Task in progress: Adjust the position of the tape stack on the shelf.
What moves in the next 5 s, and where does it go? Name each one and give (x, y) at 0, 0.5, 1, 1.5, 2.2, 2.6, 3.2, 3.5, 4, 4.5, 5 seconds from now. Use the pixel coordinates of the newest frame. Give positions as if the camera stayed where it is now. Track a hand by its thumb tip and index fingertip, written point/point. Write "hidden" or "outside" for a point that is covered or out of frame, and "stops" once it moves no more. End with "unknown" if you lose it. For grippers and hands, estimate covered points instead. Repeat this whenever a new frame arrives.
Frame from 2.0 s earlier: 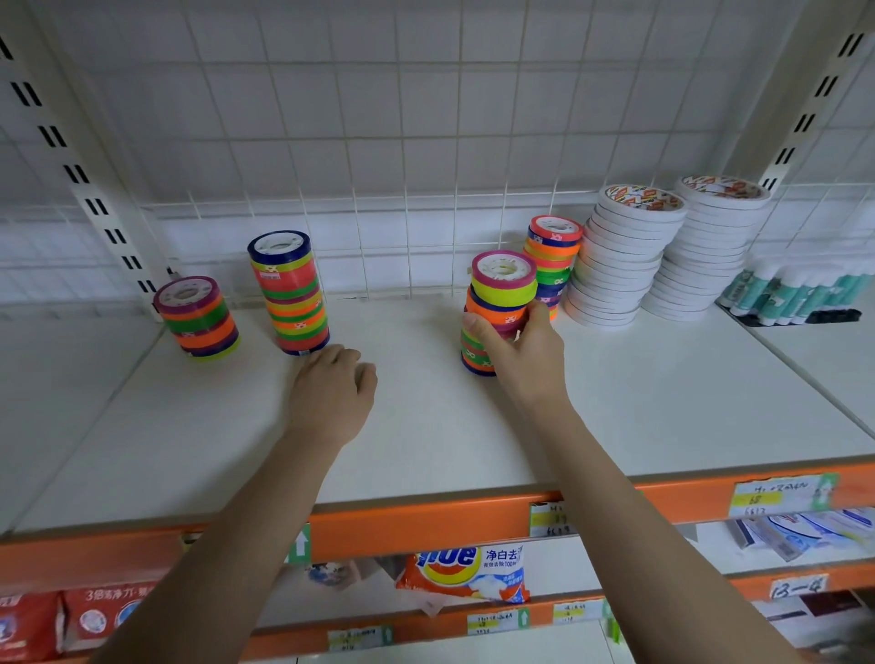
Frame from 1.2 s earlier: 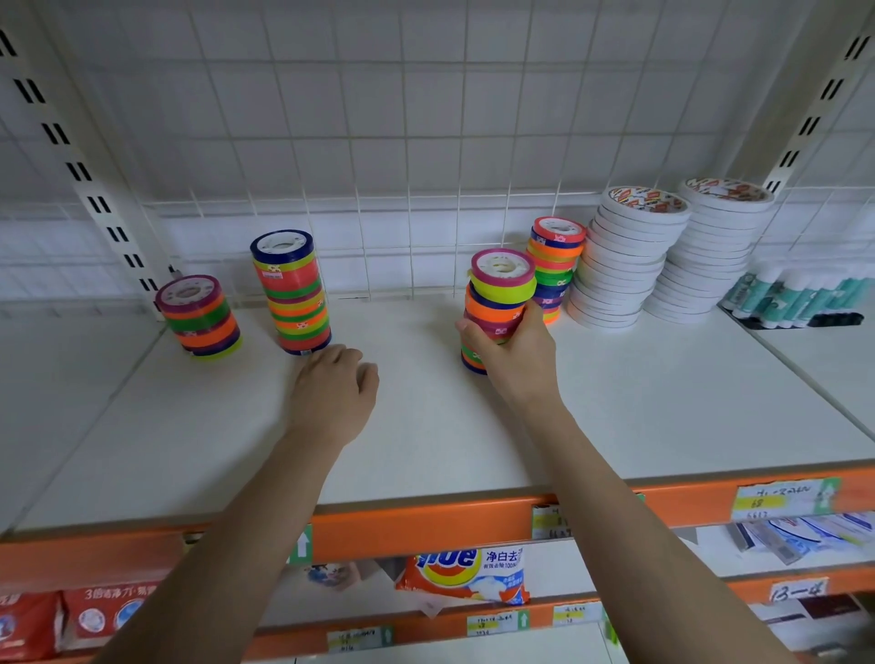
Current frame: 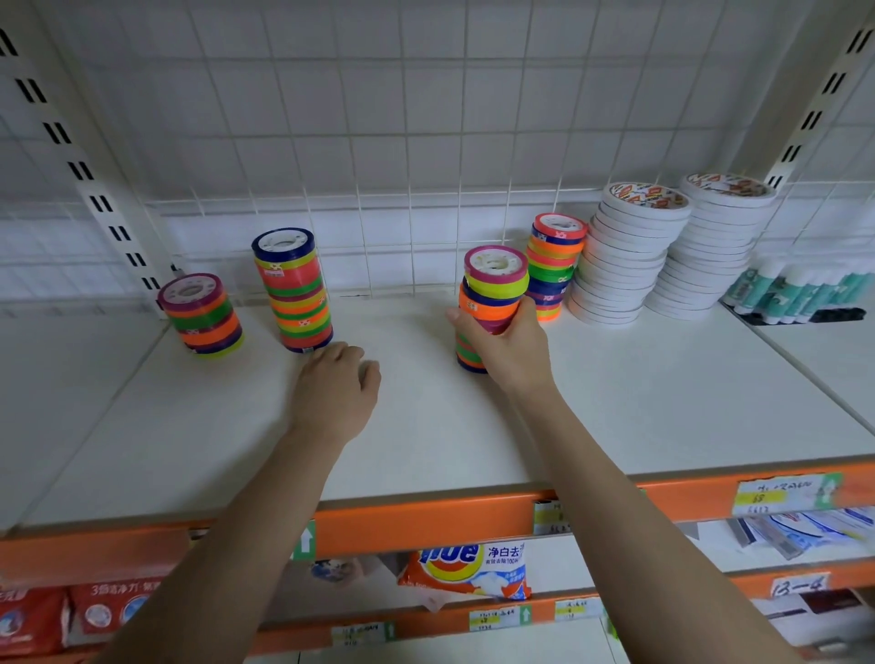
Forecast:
right hand: (454, 312)/(492, 288) (463, 312)/(490, 285) (460, 323)/(485, 292) (442, 308)/(495, 289) (452, 313)/(484, 289) (453, 315)/(483, 285) (451, 323)/(479, 289) (452, 324)/(481, 290) (451, 330)/(477, 295) (448, 335)/(474, 301) (454, 312)/(477, 290)

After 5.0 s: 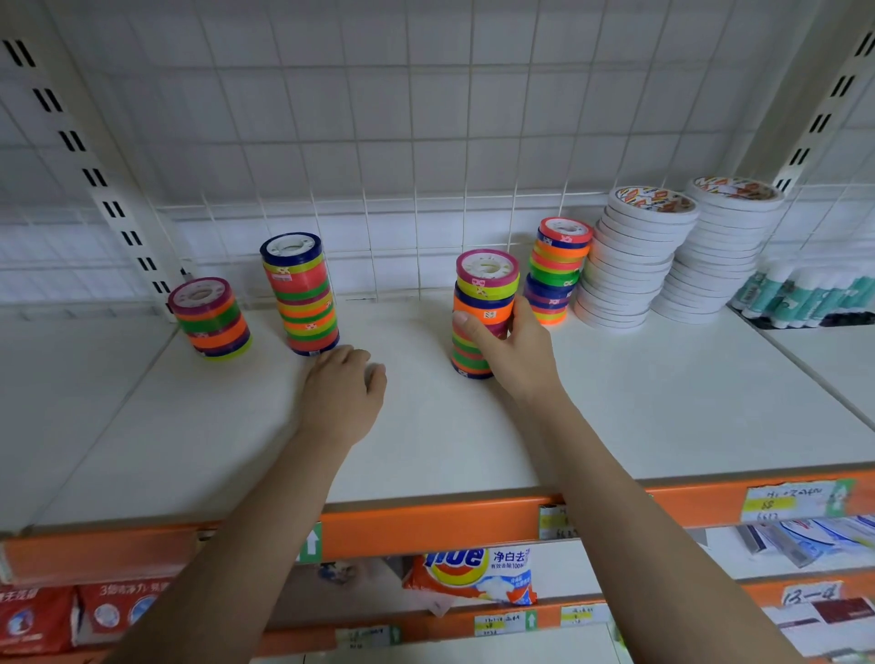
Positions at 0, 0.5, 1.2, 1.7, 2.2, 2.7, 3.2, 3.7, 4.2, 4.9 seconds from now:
right hand: (460, 316)/(483, 294) (452, 312)/(488, 271) (455, 303)/(488, 273) (453, 289)/(489, 265) (451, 303)/(488, 270) (456, 307)/(487, 278) (457, 308)/(488, 276) (458, 279)/(498, 252) (462, 286)/(488, 264) (455, 337)/(479, 311)

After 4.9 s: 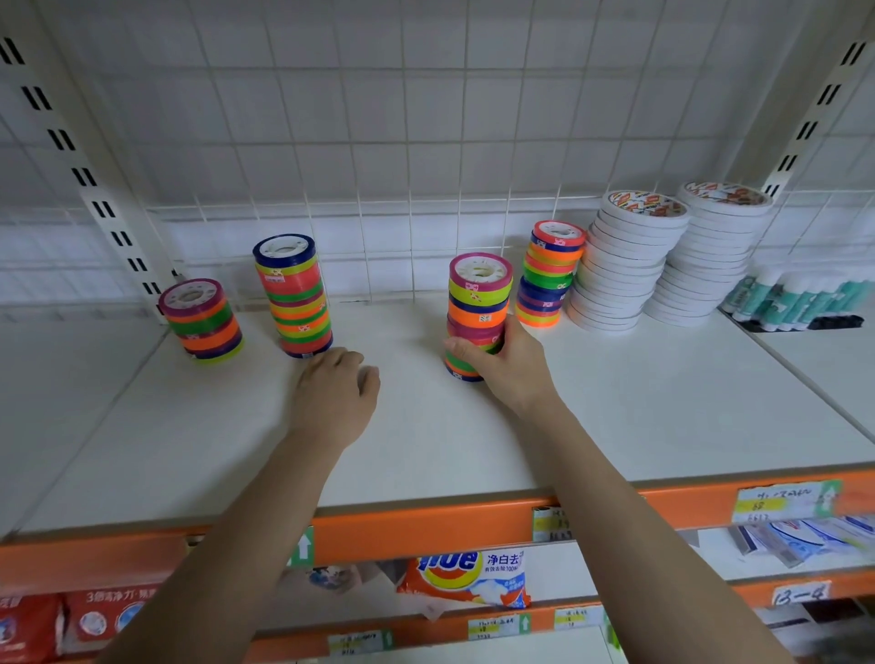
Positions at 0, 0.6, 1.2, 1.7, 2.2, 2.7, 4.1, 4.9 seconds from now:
multicolored tape stack with magenta top roll: (477, 316) (472, 313) (398, 293) (386, 290) stops
multicolored tape stack with coral-red top roll: (550, 274) (550, 274) (550, 274) (550, 274) (550, 274) (550, 274) (546, 283) (559, 318)
left hand: (365, 366)/(354, 368) (364, 367)/(355, 371) (347, 366)/(334, 356) (349, 366)/(335, 355) (350, 364)/(344, 357) (340, 424)/(347, 407) (457, 355)/(442, 341) (455, 359)/(440, 347)
right hand: (449, 339)/(473, 314) (440, 364)/(472, 323) (372, 345)/(405, 304) (361, 339)/(394, 301) (394, 345)/(432, 304) (533, 333)/(547, 314) (531, 328)/(559, 307) (542, 380)/(552, 312)

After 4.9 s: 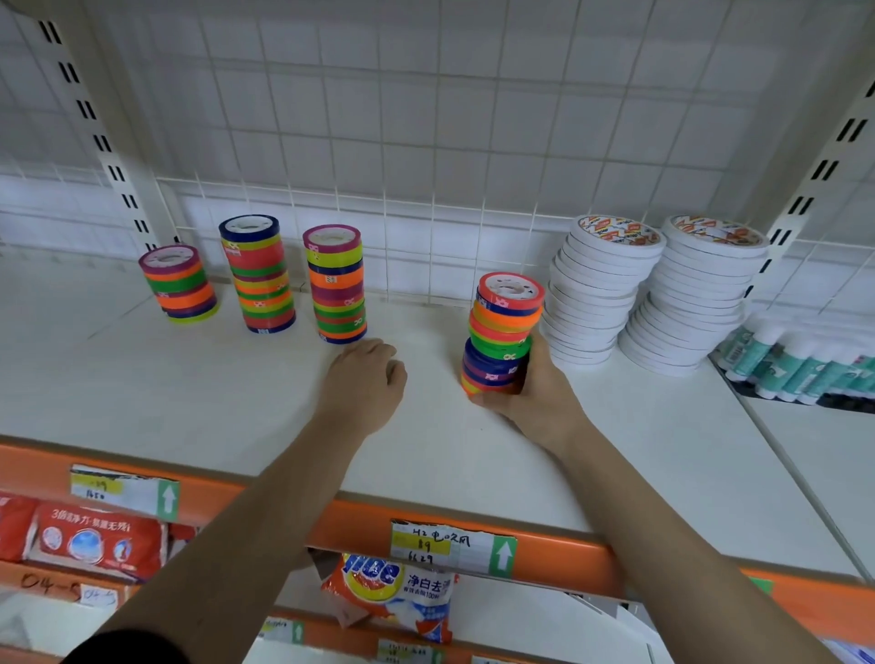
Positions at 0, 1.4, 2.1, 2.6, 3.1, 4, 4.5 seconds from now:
right hand: (468, 396)/(500, 329) (474, 417)/(480, 360) (458, 417)/(480, 365) (467, 403)/(487, 364) (461, 402)/(493, 359) (466, 401)/(496, 363) (464, 378)/(502, 333)

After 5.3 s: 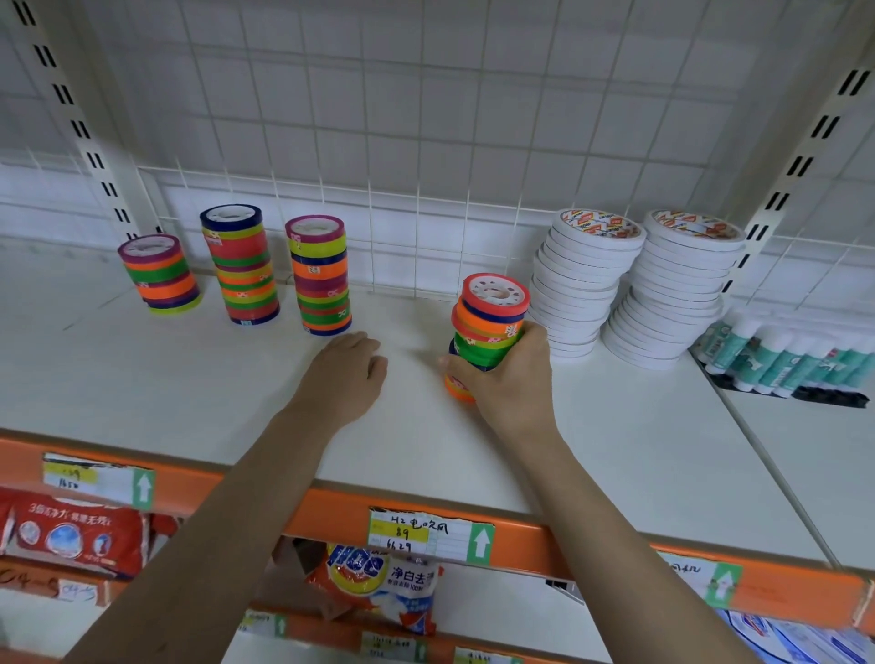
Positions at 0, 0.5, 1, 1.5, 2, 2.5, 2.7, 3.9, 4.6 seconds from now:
right hand: (440, 360)/(496, 328) (440, 361)/(488, 324) (447, 350)/(485, 324) (461, 352)/(492, 315) (453, 363)/(488, 320) (449, 365)/(482, 320) (443, 366)/(477, 319) (448, 349)/(476, 331) (453, 353)/(494, 322)

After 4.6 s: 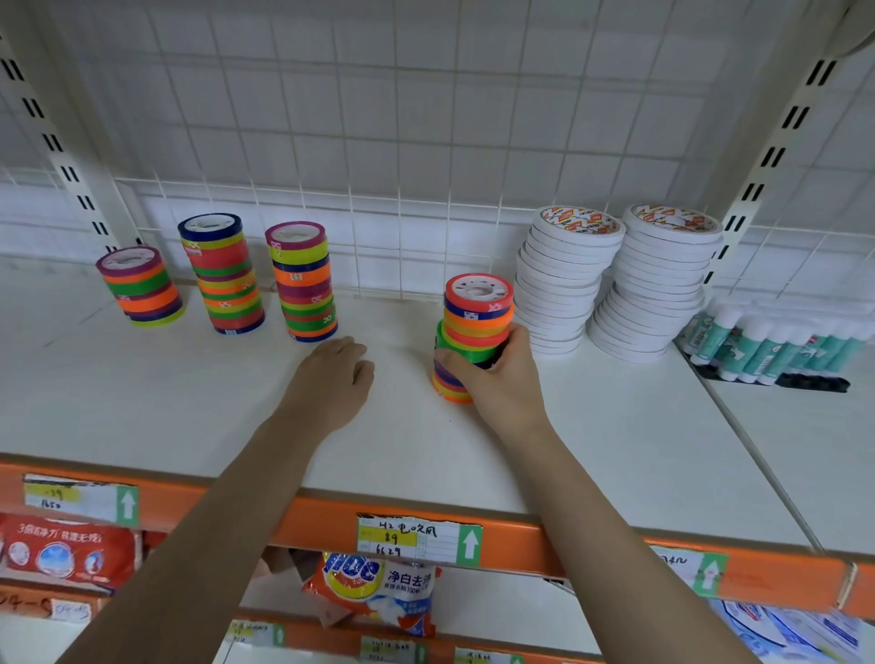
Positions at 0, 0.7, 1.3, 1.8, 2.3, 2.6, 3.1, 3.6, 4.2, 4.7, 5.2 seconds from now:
right hand: (438, 355)/(478, 323) (450, 344)/(484, 307) (453, 345)/(488, 315) (445, 339)/(495, 299) (450, 333)/(487, 298) (436, 365)/(483, 319) (439, 365)/(490, 335) (444, 351)/(504, 315) (457, 317)/(493, 305) (456, 322)/(497, 299) (462, 325)/(494, 294)

